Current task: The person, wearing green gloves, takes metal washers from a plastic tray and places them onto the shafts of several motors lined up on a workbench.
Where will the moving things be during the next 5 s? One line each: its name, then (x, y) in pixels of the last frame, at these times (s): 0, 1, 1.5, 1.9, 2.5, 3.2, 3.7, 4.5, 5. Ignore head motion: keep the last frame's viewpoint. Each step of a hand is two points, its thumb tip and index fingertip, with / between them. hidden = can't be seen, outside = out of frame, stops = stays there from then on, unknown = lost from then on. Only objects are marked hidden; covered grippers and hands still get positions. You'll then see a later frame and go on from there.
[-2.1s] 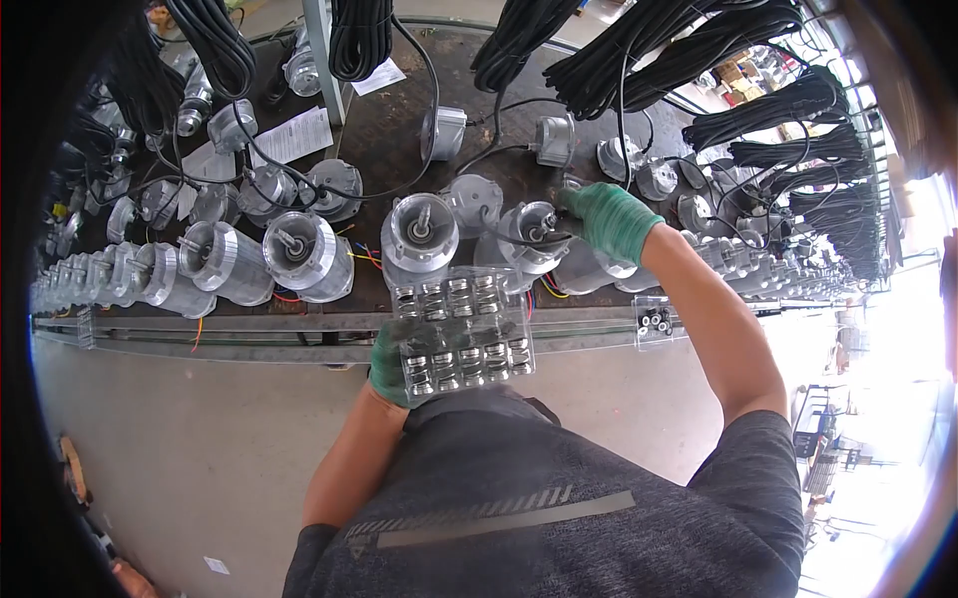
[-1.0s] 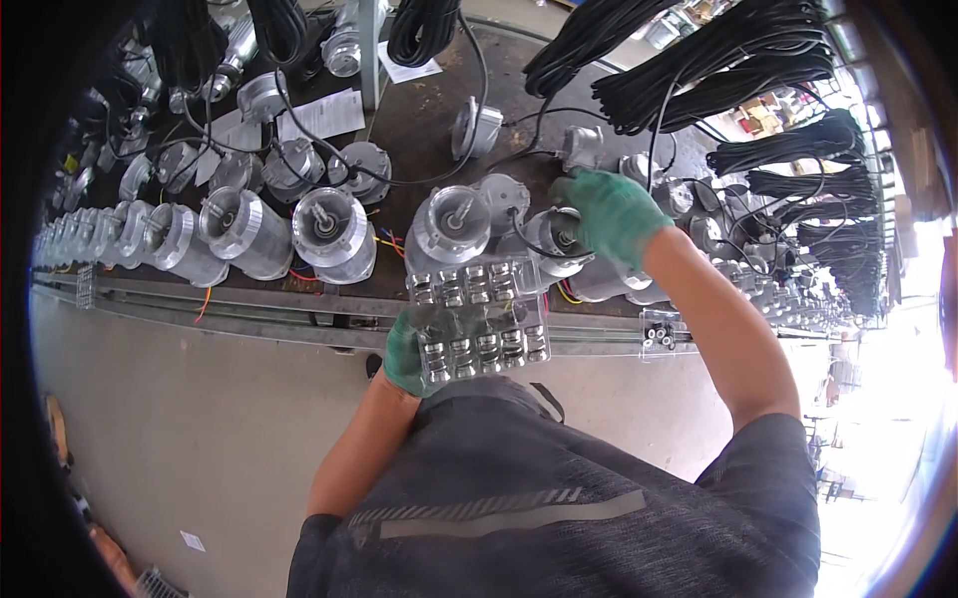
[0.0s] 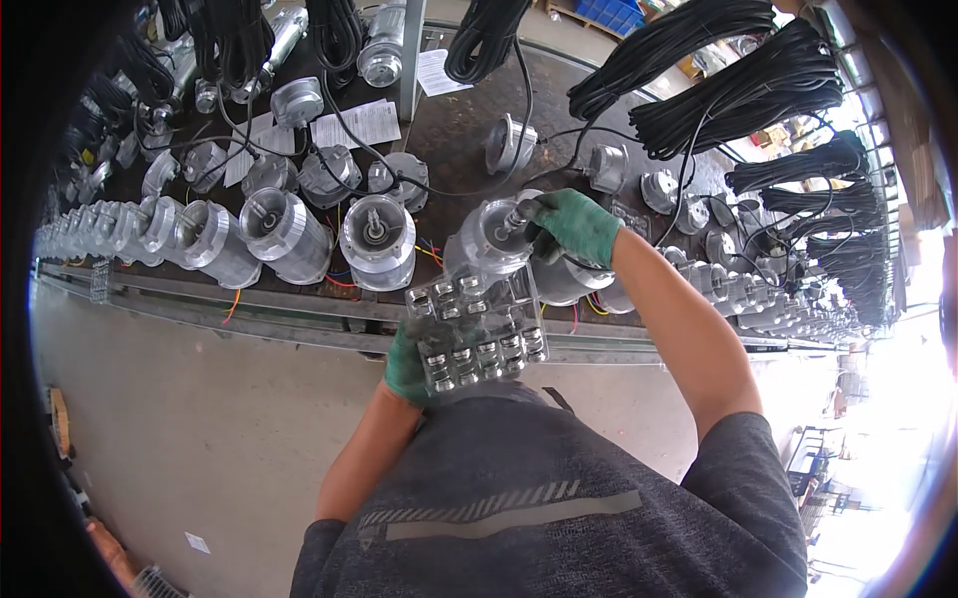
clear plastic washer tray: (476, 329) (464, 328) (463, 344) (463, 350) (380, 356) (342, 337) (310, 331) (269, 334) (244, 334)
small metal washer: hidden hidden hidden (461, 301) (386, 213) (394, 222) hidden hidden hidden
small metal washer: hidden hidden hidden hidden hidden hidden hidden (267, 204) (288, 201)
left hand: (413, 314)/(468, 294) (417, 309)/(473, 289) (425, 335)/(462, 302) (420, 342)/(459, 311) (332, 354)/(377, 328) (294, 325)/(361, 308) (267, 316)/(328, 291) (229, 320)/(286, 309) (209, 323)/(267, 310)
right hand: (520, 212)/(521, 218) (525, 231)/(518, 225) (483, 334)/(466, 279) (470, 325)/(460, 283) (379, 203)/(386, 215) (410, 221)/(407, 206) (359, 237)/(369, 204) (249, 225)/(266, 214) (283, 185)/(294, 198)

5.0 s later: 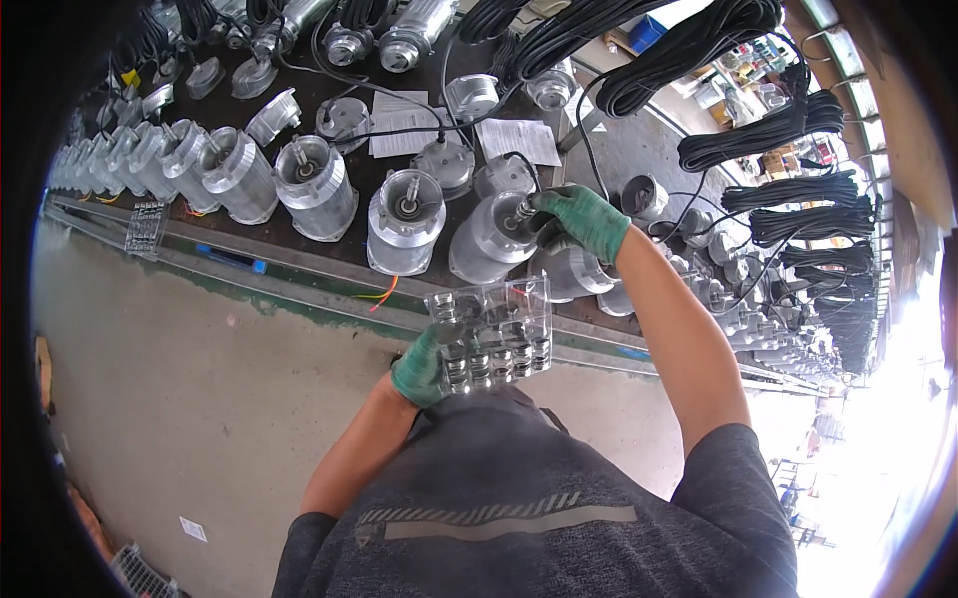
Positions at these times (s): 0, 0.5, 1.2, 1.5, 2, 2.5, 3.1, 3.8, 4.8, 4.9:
clear plastic washer tray: (489, 335) (492, 326) (473, 328) (449, 326) (406, 294) (380, 291) (337, 289) (308, 251) (261, 254) (253, 256)
small metal washer: hidden hidden hidden hidden (397, 215) (427, 194) (427, 198) hidden hidden hidden
left hand: (457, 319)/(502, 312) (458, 312)/(492, 306) (433, 322)/(469, 300) (432, 339)/(459, 306) (377, 318)/(422, 286) (342, 319)/(382, 273) (293, 307)/(361, 269) (261, 268)/(320, 243) (228, 262)/(268, 217) (210, 249)/(255, 216)
right hand: (533, 195)/(527, 208) (533, 224)/(524, 208) (476, 314)/(458, 268) (431, 314)/(413, 276) (386, 239)/(396, 204) (437, 181)/(438, 192) (443, 207)/(442, 193) (379, 253)/(374, 208) (310, 263)/(305, 235) (301, 267)/(298, 233)

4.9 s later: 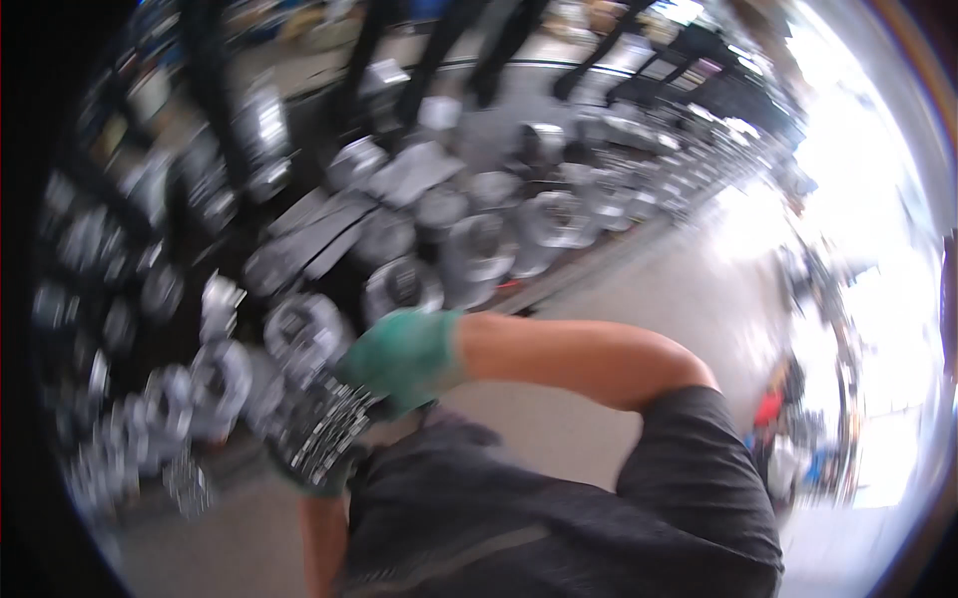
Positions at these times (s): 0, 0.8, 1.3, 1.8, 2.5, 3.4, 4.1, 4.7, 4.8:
clear plastic washer tray: (317, 426) (280, 457) (277, 447) (271, 446) (248, 462) (242, 478) (202, 476) (201, 477) (208, 474)
small metal washer: hidden hidden hidden hidden (272, 464) (216, 356) hidden hidden hidden
left hand: (280, 452)/(292, 398) (243, 492)/(261, 423) (237, 477)/(263, 415) (230, 476)/(267, 425) (213, 474)/(241, 437) (210, 504)/(226, 460) (175, 492)/(186, 442) (171, 495)/(175, 452) (176, 492)/(184, 451)
right hand: (380, 400)/(353, 381) (297, 304)/(310, 308) (321, 309)/(311, 298) (333, 313)/(327, 300) (299, 482)/(262, 449) (208, 352)/(220, 352) (240, 367)/(232, 353) stops

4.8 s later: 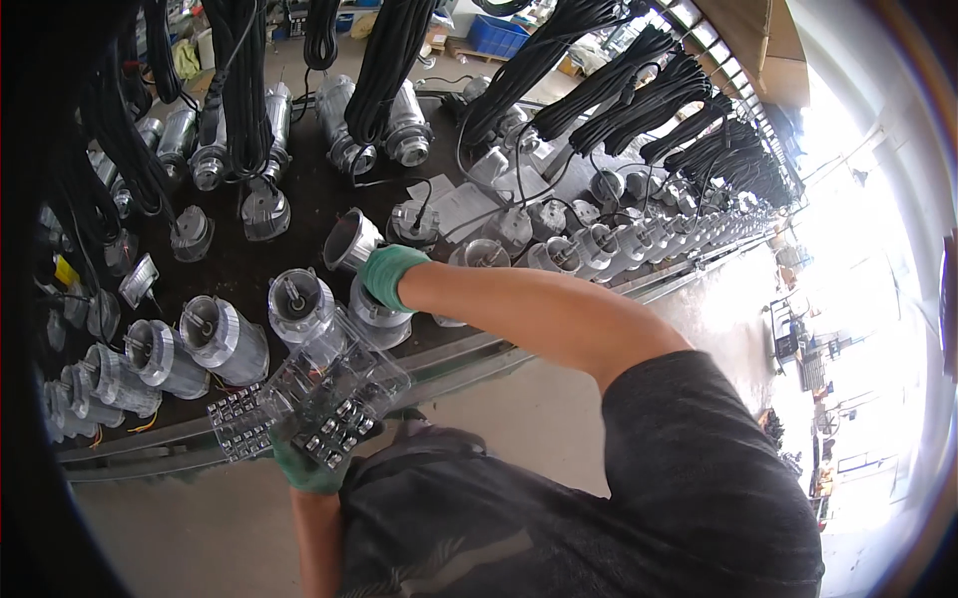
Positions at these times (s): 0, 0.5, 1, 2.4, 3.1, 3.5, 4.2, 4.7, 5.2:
clear plastic washer tray: (335, 392) (317, 390) (290, 412) (288, 415) (277, 400) (296, 389) (305, 391) (278, 390) (248, 411)
left hand: (280, 409)/(299, 365) (269, 407)/(309, 370) (260, 417)/(294, 390) (252, 434)/(279, 404) (241, 419)/(269, 389) (265, 402)/(290, 366) (268, 413)/(291, 384) (234, 413)/(271, 387) (214, 431)/(237, 415)
right hand: (395, 298)/(383, 287) (371, 344)/(346, 317) (351, 438)/(300, 395) (321, 275)/(313, 264) (327, 284)/(328, 268) (352, 272)/(348, 276) (296, 259)/(302, 239) (319, 432)/(279, 405) (203, 346)/(208, 320)

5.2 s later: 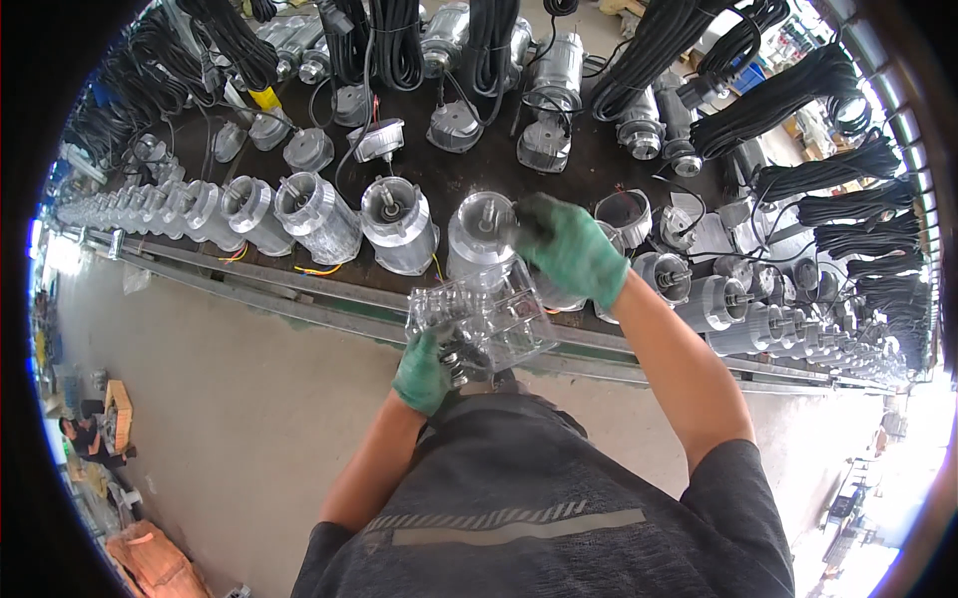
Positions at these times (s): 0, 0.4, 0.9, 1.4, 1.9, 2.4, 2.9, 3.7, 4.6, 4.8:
clear plastic washer tray: (491, 318) (439, 316) (446, 298) (417, 282) (383, 271) (357, 300) (366, 288) (392, 280) (375, 306) (371, 304)
small metal washer: (513, 224) (501, 206) (502, 213) hidden hidden hidden hidden hidden hidden hidden
left hand: (445, 320)/(469, 315) (406, 314)/(434, 307) (414, 301)/(441, 290) (390, 282)/(419, 272) (356, 259)/(398, 267) (333, 285)/(358, 300) (336, 276)/(372, 282) (367, 265)/(390, 262) (353, 291)/(342, 279) (354, 294)/(328, 271)
right hand: (503, 243)/(510, 221) (504, 200)/(502, 209) (514, 216)/(512, 204) (513, 227)/(507, 216) (369, 340)/(364, 292) (381, 201)/(398, 190) (406, 185)/(415, 180) (428, 209)/(416, 192) (487, 331)/(500, 324) (501, 341)/(514, 336)

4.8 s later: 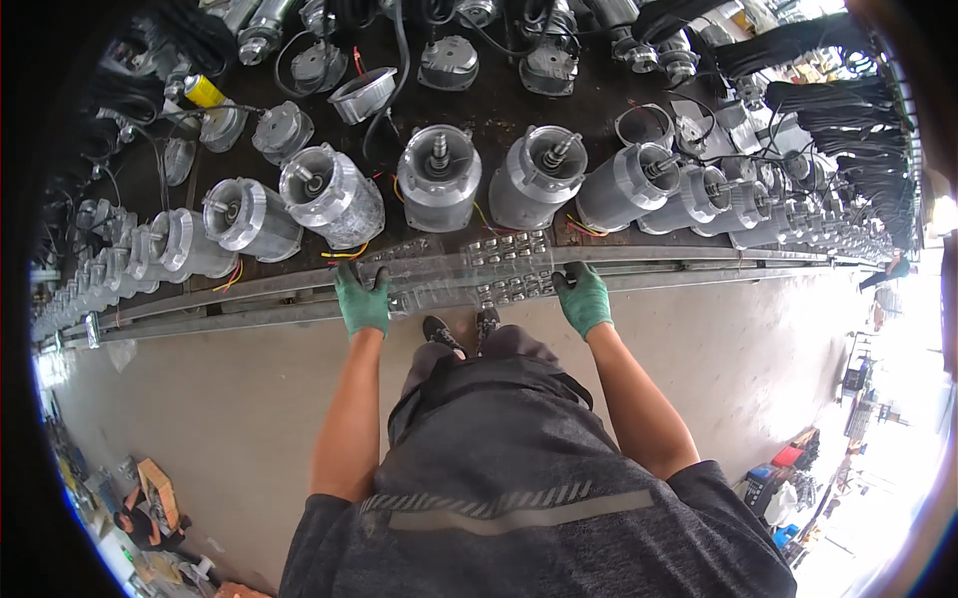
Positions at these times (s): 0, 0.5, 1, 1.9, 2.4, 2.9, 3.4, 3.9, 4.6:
clear plastic washer tray: (509, 269) (512, 268) (540, 268) (284, 361) (243, 370) (224, 363) (217, 347) (210, 343) (225, 327)
small metal washer: hidden hidden hidden (329, 309) (301, 172) (330, 155) (338, 164) hidden hidden
left hand: (384, 270)/(345, 255) (448, 296)/(427, 269) (502, 277)/(491, 267) (235, 360)/(301, 303) (204, 364)/(260, 309) (195, 362)/(252, 307) (195, 347)/(258, 294) (192, 338)/(249, 286) (191, 332)/(246, 278)
right hand: (557, 275)/(566, 266) (541, 262)/(551, 258) (567, 270)/(573, 268) (342, 330)/(324, 280) (287, 186)/(313, 167) (320, 148)/(338, 153) (343, 161)/(346, 146) (315, 177)/(322, 152) (238, 281)/(236, 238)

